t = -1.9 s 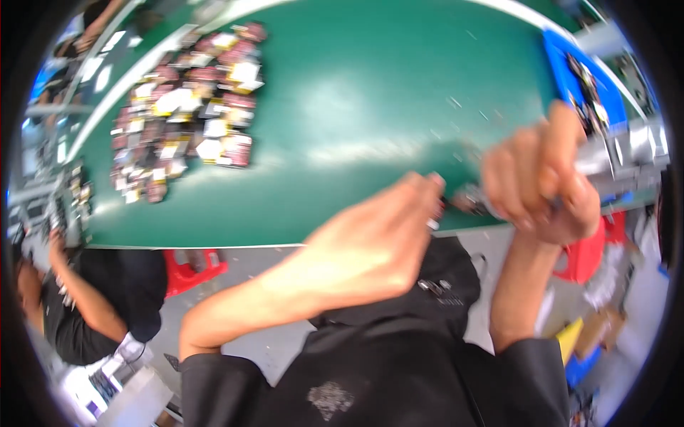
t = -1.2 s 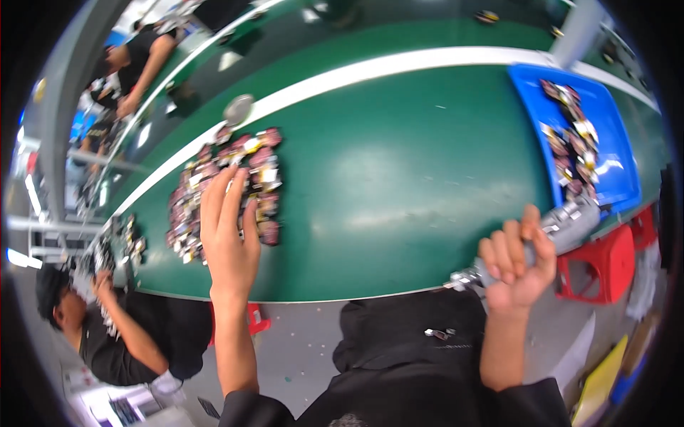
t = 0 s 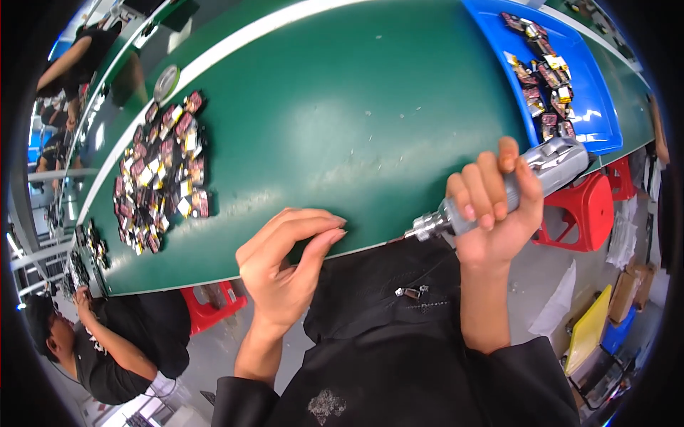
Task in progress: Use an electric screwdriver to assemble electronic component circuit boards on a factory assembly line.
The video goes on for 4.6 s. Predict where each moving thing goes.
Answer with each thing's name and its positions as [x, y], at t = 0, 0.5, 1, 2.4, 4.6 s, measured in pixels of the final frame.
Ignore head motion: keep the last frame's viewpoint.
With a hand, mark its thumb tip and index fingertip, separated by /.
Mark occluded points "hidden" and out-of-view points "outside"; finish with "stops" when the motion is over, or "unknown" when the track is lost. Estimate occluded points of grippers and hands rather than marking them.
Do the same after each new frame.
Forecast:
grey electric screwdriver: [508, 192] [486, 237] [490, 239] [506, 175] [479, 226]
small black module with red circuit board: hidden hidden hidden outside [340, 235]
tiny silver screw: hidden [355, 267] [358, 264] [386, 224] [355, 254]
left hand: [332, 228]/[329, 225] [344, 259]/[360, 264] [348, 258]/[360, 262] outside [324, 257]/[334, 226]
right hand: [523, 157]/[510, 166] [566, 182]/[545, 192] [573, 195]/[549, 205] [510, 162]/[494, 171] [561, 202]/[520, 214]

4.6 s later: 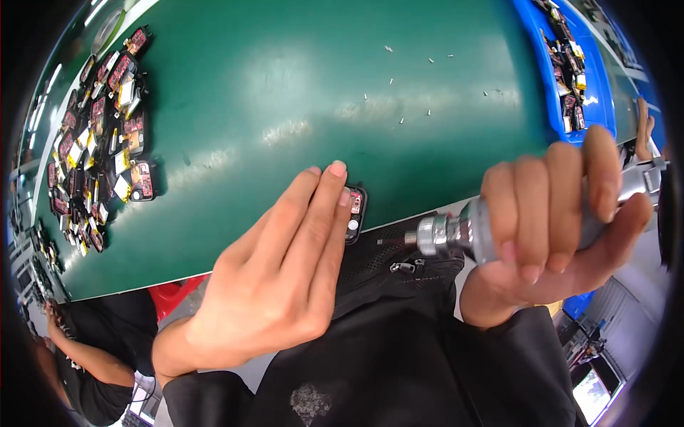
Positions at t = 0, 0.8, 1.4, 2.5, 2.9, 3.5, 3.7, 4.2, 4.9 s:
grey electric screwdriver: [550, 219] [507, 180] [568, 196] [560, 163] [561, 166] [556, 172] [557, 175] [550, 178] [548, 178]
left hand: [318, 238]/[336, 198] [319, 225]/[330, 199] [329, 243]/[340, 199] [352, 64]/[376, 47] [347, 61]/[365, 47] [354, 61]/[373, 42] [353, 50]/[366, 38] [315, 119]/[328, 97] [307, 101]/[312, 94]
right hand: [634, 216]/[602, 219] [631, 133]/[572, 163] [578, 225]/[544, 177] [556, 150]/[548, 158] [560, 150]/[546, 159] [560, 147]/[547, 156] [560, 149]/[551, 161] [565, 150]/[558, 157] [566, 151]/[560, 157]

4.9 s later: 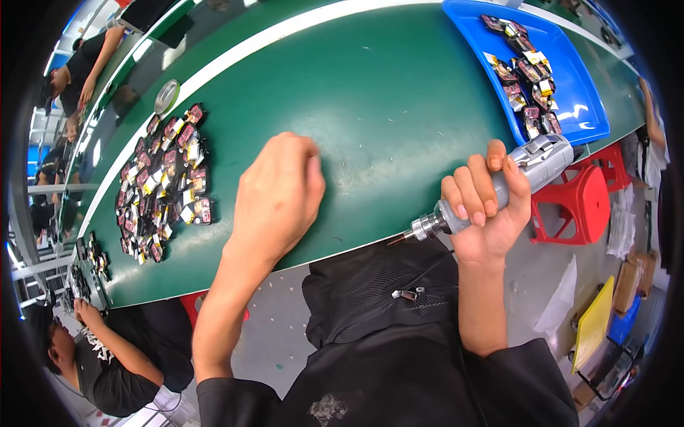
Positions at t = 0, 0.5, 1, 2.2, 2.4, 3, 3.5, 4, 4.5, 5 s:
grey electric screwdriver: [497, 187] [498, 192] [481, 218] [494, 178] [479, 178] [476, 176] [501, 178] [418, 241] [425, 231] [435, 168]
small black module with red circuit board: hidden hidden hidden outside outside [294, 63] [318, 164] [329, 209] [339, 226] [339, 226]
tiny silver screw: hidden [343, 228] [353, 258] [367, 226] [363, 229] hidden hidden [309, 304] [322, 259] [335, 212]
left hand: [310, 163]/[310, 158] [329, 229]/[328, 223] [346, 257]/[362, 255] [274, 150]/[274, 166] [252, 36]/[253, 36] [263, 20]/[266, 8] [315, 194]/[312, 148] [317, 230]/[324, 201] [328, 252]/[325, 219] [322, 246]/[331, 218]
right hand: [513, 159]/[501, 165] [528, 153]/[516, 162] [554, 165]/[530, 171] [514, 149]/[499, 163] [490, 154]/[477, 165] [477, 158]/[468, 167] [501, 149]/[493, 156] [394, 235]/[391, 236] [413, 226]/[403, 233] [484, 94]/[431, 134]

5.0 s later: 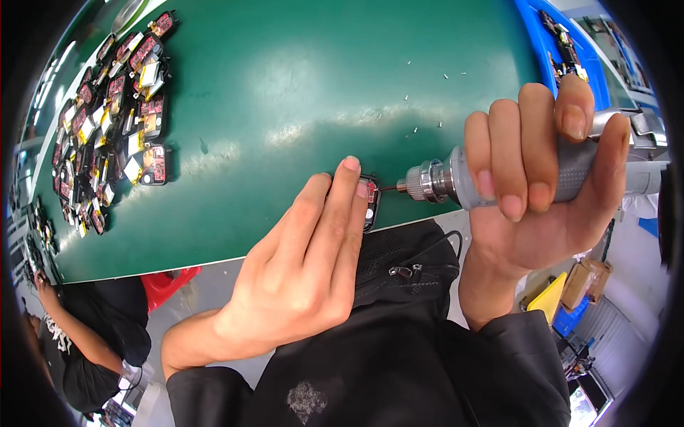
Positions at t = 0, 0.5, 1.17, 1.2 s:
grey electric screwdriver: [545, 173] [526, 163] [579, 187] [579, 188]
small black module with red circuit board: [366, 203] [369, 205] [175, 184] [113, 180]
left hand: [323, 221]/[348, 186] [333, 221]/[345, 189] [181, 206]/[168, 148] [138, 196]/[118, 139]
right hand: [615, 126]/[572, 141] [603, 72]/[536, 137] [598, 177]/[575, 171] [595, 179]/[574, 174]

